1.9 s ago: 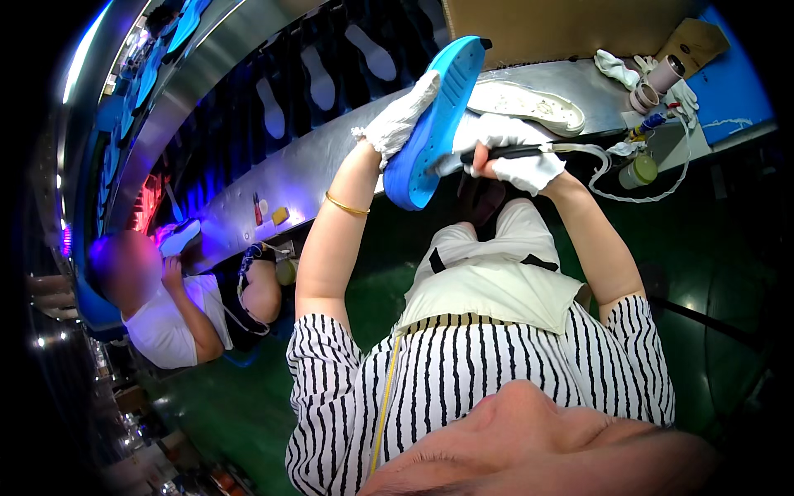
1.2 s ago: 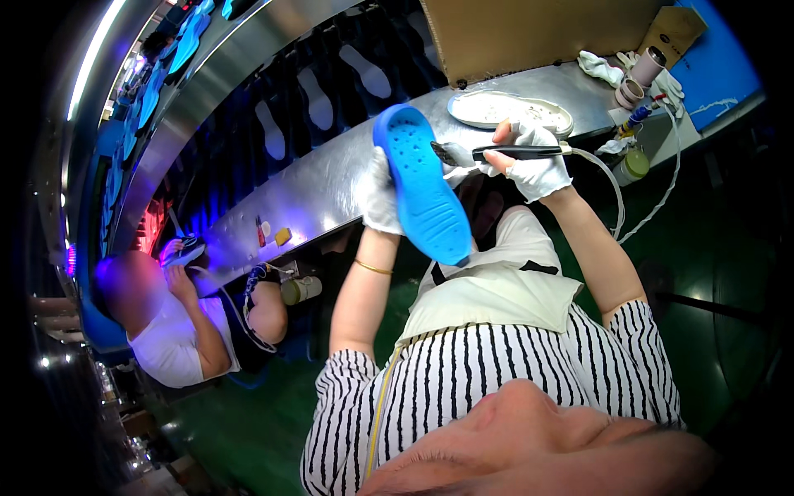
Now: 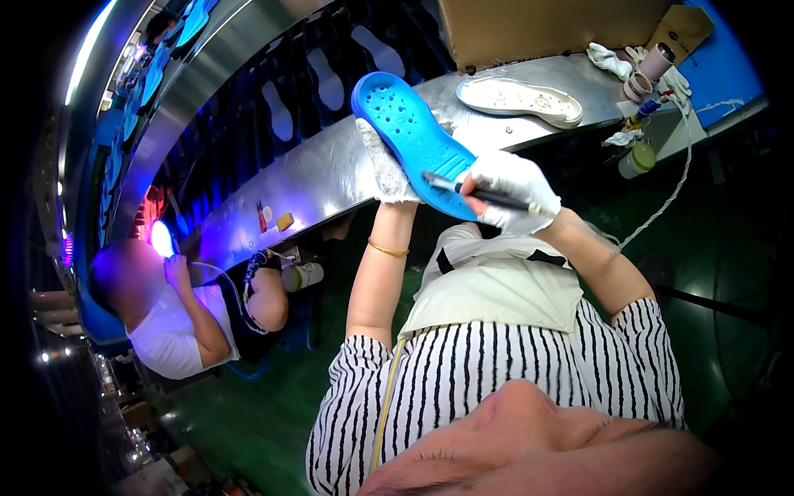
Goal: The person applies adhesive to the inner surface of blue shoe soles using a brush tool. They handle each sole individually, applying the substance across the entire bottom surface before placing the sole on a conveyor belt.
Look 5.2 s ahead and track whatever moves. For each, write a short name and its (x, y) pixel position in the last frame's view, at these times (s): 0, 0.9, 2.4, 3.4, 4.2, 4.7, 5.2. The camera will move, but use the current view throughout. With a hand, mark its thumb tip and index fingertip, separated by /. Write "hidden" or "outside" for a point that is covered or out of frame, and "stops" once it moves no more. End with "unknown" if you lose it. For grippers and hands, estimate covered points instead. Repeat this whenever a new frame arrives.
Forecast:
blue shoe sole: (419, 144) (425, 97) (489, 102) (450, 91) (461, 99) (446, 38) outside
black glue brush with hose: (484, 195) (503, 169) (510, 155) (514, 146) (519, 49) (539, 112) (589, 125)
left hand: (354, 127)/(404, 104) (372, 133)/(427, 97) (443, 76)/(474, 89) (397, 100)/(452, 82) (401, 102)/(460, 86) (386, 33)/(436, 32) outside
right hand: (473, 201)/(473, 192) (488, 178)/(490, 173) (500, 176)/(495, 170) (492, 152)/(493, 144) (493, 47)/(494, 44) (531, 113)/(530, 106) (570, 132)/(581, 122)

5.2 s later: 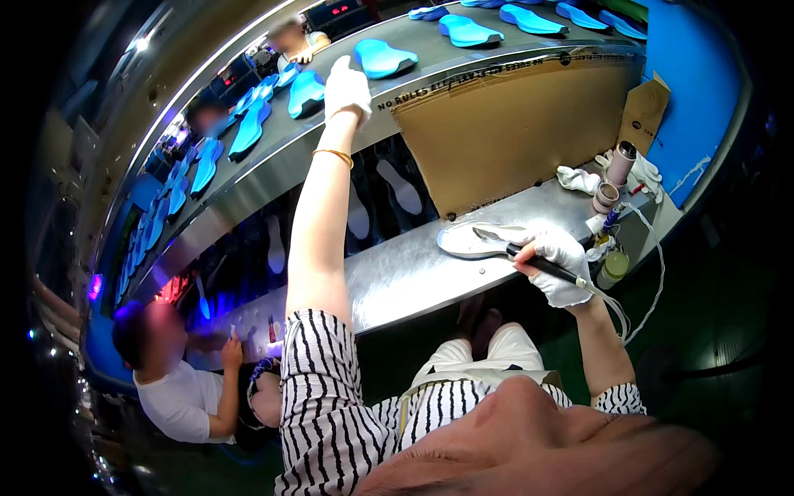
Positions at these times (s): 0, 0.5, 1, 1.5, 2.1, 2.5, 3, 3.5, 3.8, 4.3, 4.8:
blue shoe sole: (306, 93) (314, 104) (320, 301) (414, 344) (423, 333) (427, 341) (414, 303) (364, 285) (376, 280) (421, 275) (424, 274)
black glue brush with hose: (531, 258) (502, 261) (510, 261) (459, 287) (442, 332) (472, 348) (468, 334) (457, 325) (461, 323) (461, 321) (470, 289)
left hand: (358, 82)/(363, 69) (333, 123)/(320, 114) (235, 236)/(271, 254) (372, 303)/(422, 284) (376, 303)/(419, 283) (385, 317)/(443, 303) (383, 311)/(437, 285) (337, 310)/(384, 255) (354, 311)/(409, 258) (413, 254)/(434, 255) (422, 241)/(439, 250)
right hand: (517, 267)/(522, 258) (499, 268)/(498, 264) (498, 268)/(503, 255) (445, 297)/(450, 286) (432, 332)/(431, 322) (461, 353)/(464, 346) (457, 342)/(463, 335) (451, 336)/(453, 325) (456, 335)/(455, 328) (458, 334)/(453, 329) (466, 307)/(461, 299)

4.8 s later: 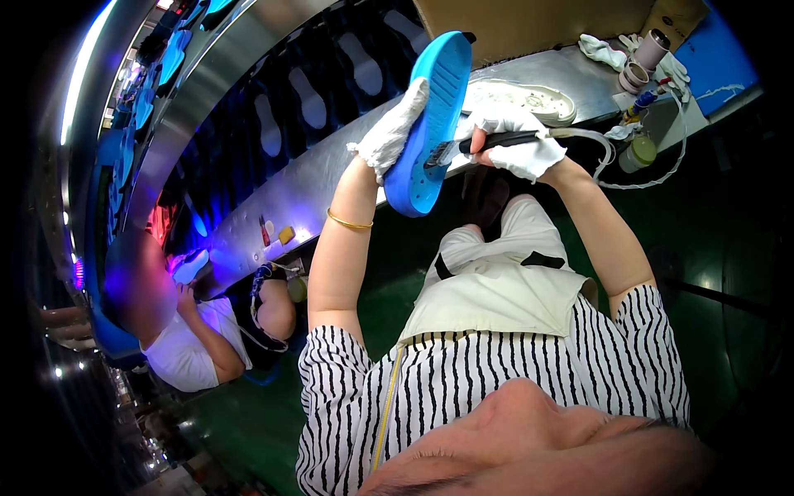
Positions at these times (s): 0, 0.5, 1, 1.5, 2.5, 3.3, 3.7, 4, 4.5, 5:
blue shoe sole: (429, 124) (367, 145) (453, 189) (429, 177) (418, 125) (421, 85) (417, 76) (413, 68) (449, 89) (469, 131)
black glue brush with hose: (488, 143) (503, 131) (480, 180) (472, 196) (485, 200) (500, 177) (492, 183) (472, 190) (483, 178) (503, 170)
left hand: (424, 85)/(440, 101) (306, 116)/(364, 93) (404, 167)/(449, 152) (374, 161)/(422, 139) (361, 156)/(422, 116) (366, 117)/(431, 77) (358, 94)/(424, 70) (351, 90)/(421, 65) (388, 80)/(439, 85) (440, 102)/(463, 112)
right hand: (483, 166)/(478, 155) (491, 140)/(496, 128) (464, 178)/(469, 165) (463, 207)/(459, 194) (473, 203)/(478, 197) (487, 198)/(486, 190) (485, 201)/(489, 192) (466, 204)/(469, 198) (478, 195)/(473, 191) (493, 192)/(487, 189)

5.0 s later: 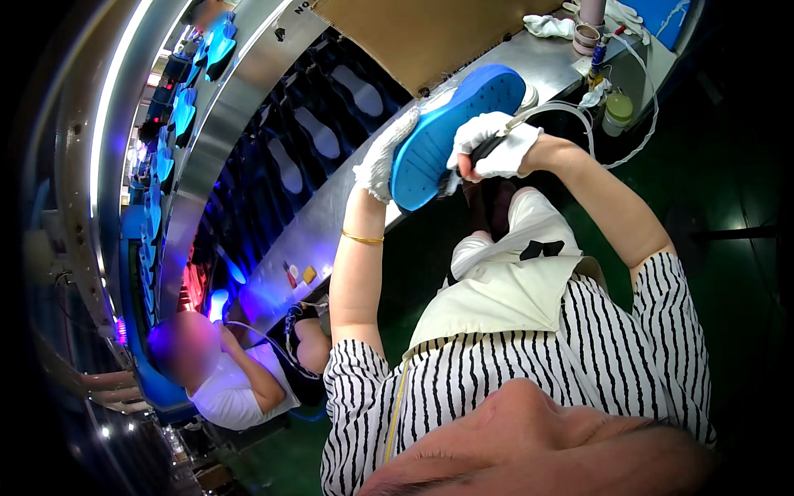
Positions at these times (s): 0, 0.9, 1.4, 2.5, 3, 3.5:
blue shoe sole: (449, 131) (401, 130) (407, 142) outside stops
blue shoe sole: hidden (214, 43) (214, 43) (214, 43) (222, 44) (224, 157)
black glue brush with hose: (478, 154) (459, 173) (438, 105) (508, 108) (505, 124) (505, 135)
left hand: (407, 113)/(434, 116) (359, 148)/(402, 122) (357, 162)/(400, 135) outside (252, 39)/(266, 36) (142, 217)/(151, 193)
right hand: (475, 176)/(468, 174) (439, 190)/(438, 185) (422, 118)/(423, 115) (495, 119)/(496, 108) (485, 137)/(488, 123) (481, 149)/(482, 138)

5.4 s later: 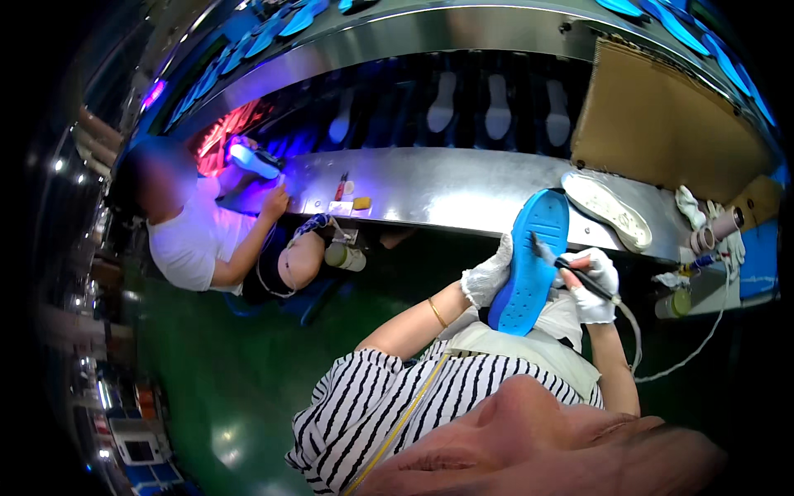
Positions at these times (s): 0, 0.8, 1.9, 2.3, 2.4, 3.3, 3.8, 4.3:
blue shoe sole: (531, 263) (499, 175) (570, 194) (549, 194) (552, 195) (548, 242) (540, 233) (529, 216)
black glue brush with hose: (573, 272) (558, 269) (569, 256) (575, 248) (582, 244) (607, 227) (567, 267) (581, 259)
left hand: (504, 228)/(548, 240) (459, 175)/(529, 156) (570, 159)/(572, 180) (566, 154)/(563, 177) (566, 151)/(564, 176) (531, 206)/(566, 216) (515, 192)/(552, 201) (488, 177)/(532, 177)
right hand: (561, 274)/(572, 268) (551, 270)/(559, 263) (561, 267)/(561, 262) (565, 260)/(565, 256) (573, 255)/(572, 249) (589, 226)/(599, 219) (558, 257)/(563, 248) (562, 259)/(568, 252)

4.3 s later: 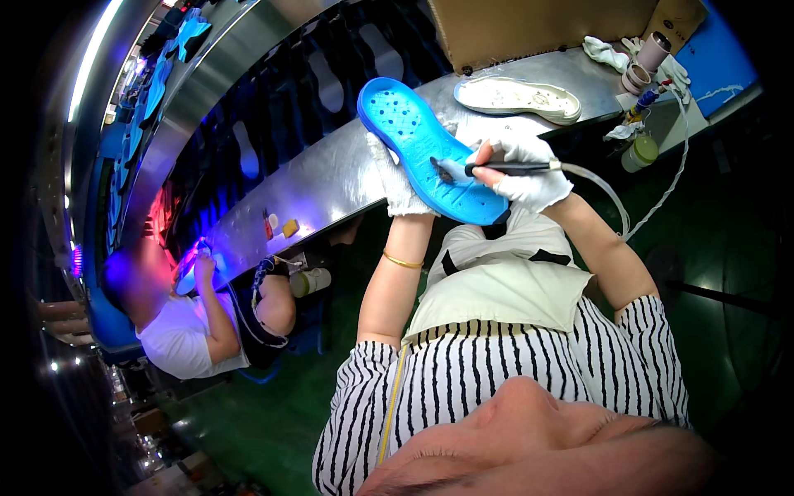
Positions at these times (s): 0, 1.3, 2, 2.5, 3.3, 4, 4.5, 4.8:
blue shoe sole: (428, 154) (398, 101) (451, 99) (492, 124) (436, 96) (448, 120) (434, 118) (431, 110)
black glue brush with hose: (499, 167) (487, 184) (481, 178) (509, 157) (488, 192) (500, 73) (494, 99) (524, 135)
left hand: (365, 143)/(409, 115) (345, 128)/(397, 91) (398, 88)/(439, 94) (470, 90)/(488, 102) (379, 101)/(447, 87) (397, 127)/(450, 109) (384, 118)/(440, 104) (377, 114)/(435, 100)
right hand: (479, 179)/(480, 168) (476, 199)/(474, 194) (478, 193)/(474, 186) (505, 170)/(501, 169) (472, 206)/(474, 199) (475, 76)/(477, 74) (488, 118)/(486, 108) (515, 144)/(514, 137)

